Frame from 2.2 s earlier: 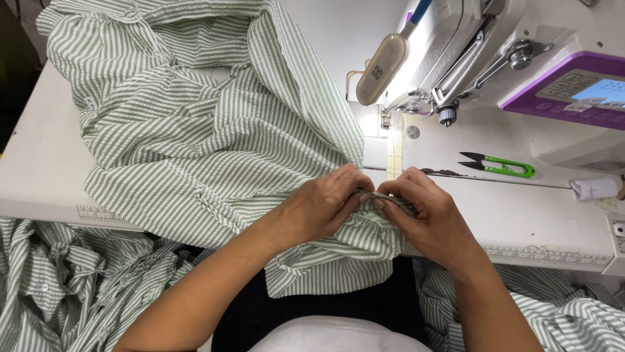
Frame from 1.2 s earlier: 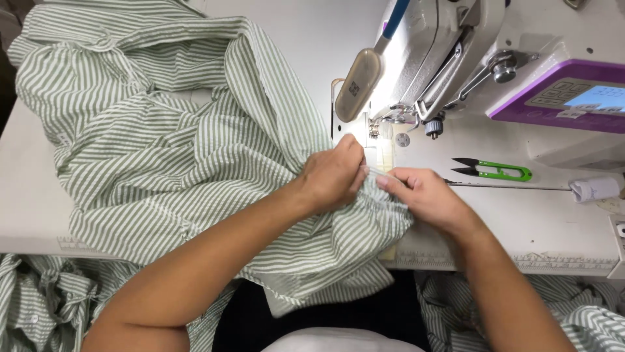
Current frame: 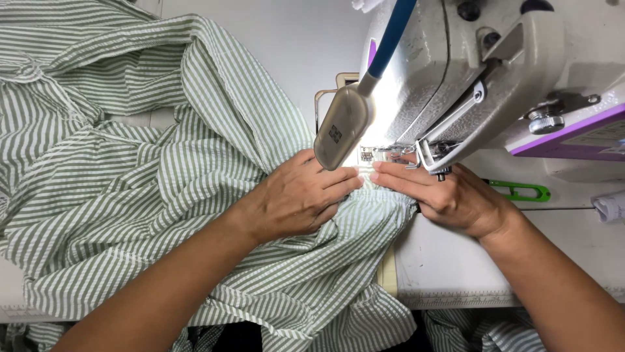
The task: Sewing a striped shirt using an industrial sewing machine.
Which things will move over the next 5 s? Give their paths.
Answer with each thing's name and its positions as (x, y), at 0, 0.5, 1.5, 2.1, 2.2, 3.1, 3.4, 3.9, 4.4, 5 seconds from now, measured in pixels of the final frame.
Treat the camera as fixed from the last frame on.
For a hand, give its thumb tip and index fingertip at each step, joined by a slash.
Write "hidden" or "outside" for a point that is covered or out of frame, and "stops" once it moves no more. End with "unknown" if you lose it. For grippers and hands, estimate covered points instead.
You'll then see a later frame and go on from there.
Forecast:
green and white striped shirt: (186, 181) (185, 174) (187, 170) (183, 171) (183, 171) (183, 169) (183, 168) (178, 175) (190, 198) (206, 215)
left hand: (341, 198)/(359, 182) (338, 187)/(354, 172) (334, 184)/(356, 170) (337, 195)/(344, 186) (340, 194)/(332, 192) (348, 194)/(353, 174) (347, 190)/(351, 170) (347, 193)/(349, 170) (353, 201)/(352, 185) (92, 163)/(86, 129)
right hand: (419, 186)/(377, 179) (389, 175)/(371, 174) (418, 170)/(374, 176) (379, 209)/(373, 187) (381, 205)/(375, 187) (382, 197)/(385, 174) (381, 195)/(388, 173) (381, 197)/(388, 171) (390, 206)/(390, 192) (379, 284)/(371, 218)

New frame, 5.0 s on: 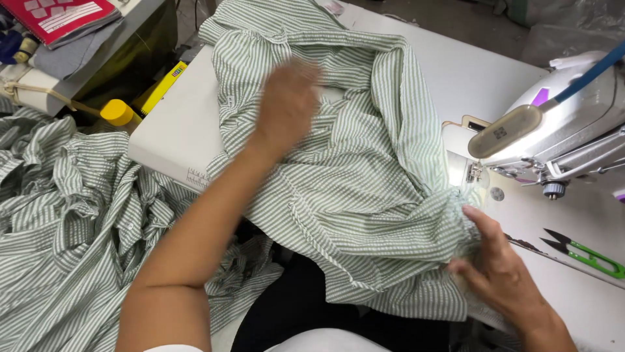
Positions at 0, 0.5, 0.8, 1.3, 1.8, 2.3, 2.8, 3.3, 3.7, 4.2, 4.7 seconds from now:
green and white striped shirt: (337, 161) (313, 142) (313, 58) (363, 115) (391, 115) (391, 117) (387, 116) (397, 115) (397, 117) (391, 117) (385, 116)
left hand: (314, 88)/(321, 69) (279, 39)/(267, 36) (386, 68)/(394, 20) (423, 222)/(429, 192) (448, 209)/(450, 202) (465, 250)/(455, 210) (460, 233)/(474, 205) (474, 230)/(498, 212) (477, 221)/(497, 211) (482, 217)/(498, 216) (476, 215)/(482, 207)
right hand: (448, 270)/(465, 213) (368, 208)/(361, 182) (383, 133)/(399, 89) (481, 238)/(473, 228) (456, 230)/(454, 209) (459, 240)/(470, 222) (498, 229)/(483, 211) (490, 242)/(518, 212) (502, 239)/(506, 234) (478, 225)/(478, 218) (460, 240)/(496, 216)

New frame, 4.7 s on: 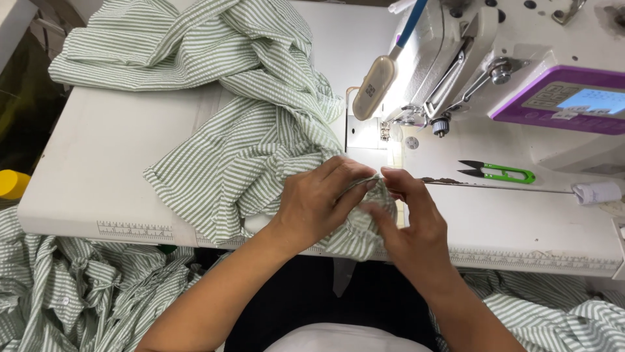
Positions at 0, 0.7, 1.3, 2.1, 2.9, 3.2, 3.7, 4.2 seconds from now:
green and white striped shirt: (254, 115) (259, 120) (258, 118) (260, 109) (260, 105) stops
left hand: (368, 181)/(369, 172) (370, 198)/(374, 190) (358, 186)/(353, 183) (375, 185)/(375, 169) (372, 178)/(373, 171) (370, 175)/(372, 168) (362, 161)/(357, 160) (360, 157)/(357, 155)
right hand: (367, 207)/(387, 174) (383, 193)/(379, 184) (392, 180)/(393, 180) (383, 163)/(390, 163) (386, 189)/(384, 173) (390, 172)/(386, 163) (389, 161)/(380, 153) (386, 176)/(384, 155)

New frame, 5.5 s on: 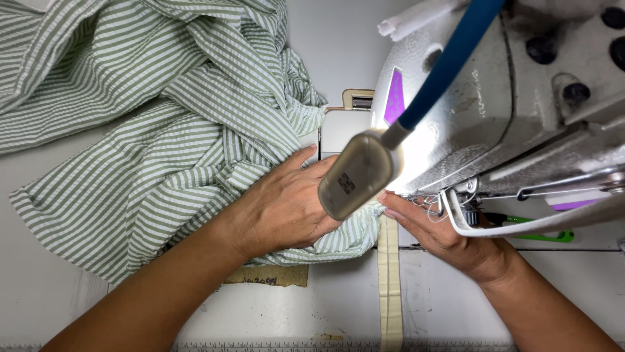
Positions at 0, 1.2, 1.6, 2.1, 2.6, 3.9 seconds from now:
green and white striped shirt: (176, 122) (179, 115) (177, 112) (177, 112) (145, 165) (86, 309)
left hand: (349, 208)/(352, 197) (357, 210)/(337, 199) (355, 209)/(337, 199) (353, 213)/(364, 183) (352, 259)/(365, 223) (19, 329)/(15, 304)
right hand: (396, 216)/(383, 193) (417, 198)/(396, 190) (427, 194)/(397, 190) (413, 199)/(408, 181) (418, 273)/(409, 248) outside

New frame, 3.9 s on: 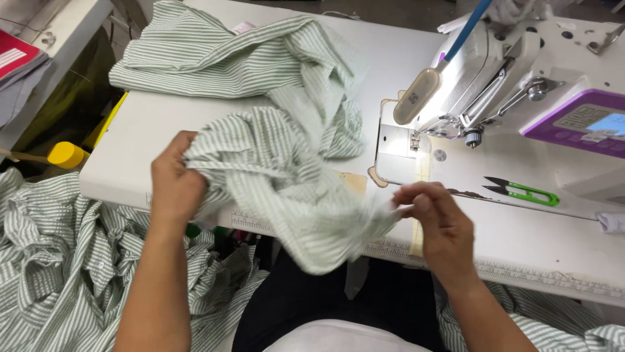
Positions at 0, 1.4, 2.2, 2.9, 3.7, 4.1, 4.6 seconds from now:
green and white striped shirt: (273, 137) outside outside hidden hidden hidden hidden
green and white striped shirt: hidden hidden hidden outside outside outside (166, 325)
left hand: (204, 166)/(215, 146) (571, 220)/(580, 171) (385, 228)/(394, 223) (143, 279)/(123, 276) outside/(199, 351) (89, 321)/(100, 318) (59, 216)/(99, 185)
right hand: (417, 202)/(403, 193) (568, 272)/outside outside unknown

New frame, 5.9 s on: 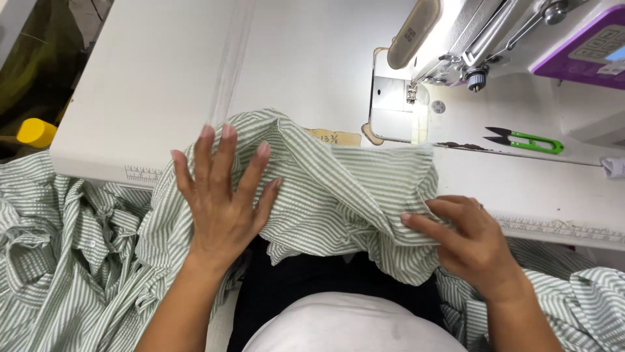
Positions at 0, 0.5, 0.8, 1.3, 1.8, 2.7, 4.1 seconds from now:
green and white striped shirt: (303, 196) (257, 237) (243, 279) (352, 235) (362, 225) (386, 222) (416, 241)
left hand: (280, 174)/(264, 148) (294, 214)/(312, 205) (284, 331)/(265, 346) (341, 298)/(389, 302) (335, 185)/(333, 154) (352, 179)/(362, 174) (340, 223)/(354, 226)
right hand: (451, 224)/(412, 216) outside/(358, 326) (337, 255)/(323, 227) (554, 187)/(557, 148) (476, 253)/(447, 224) (561, 173)/(553, 164) (535, 207)/(533, 182)

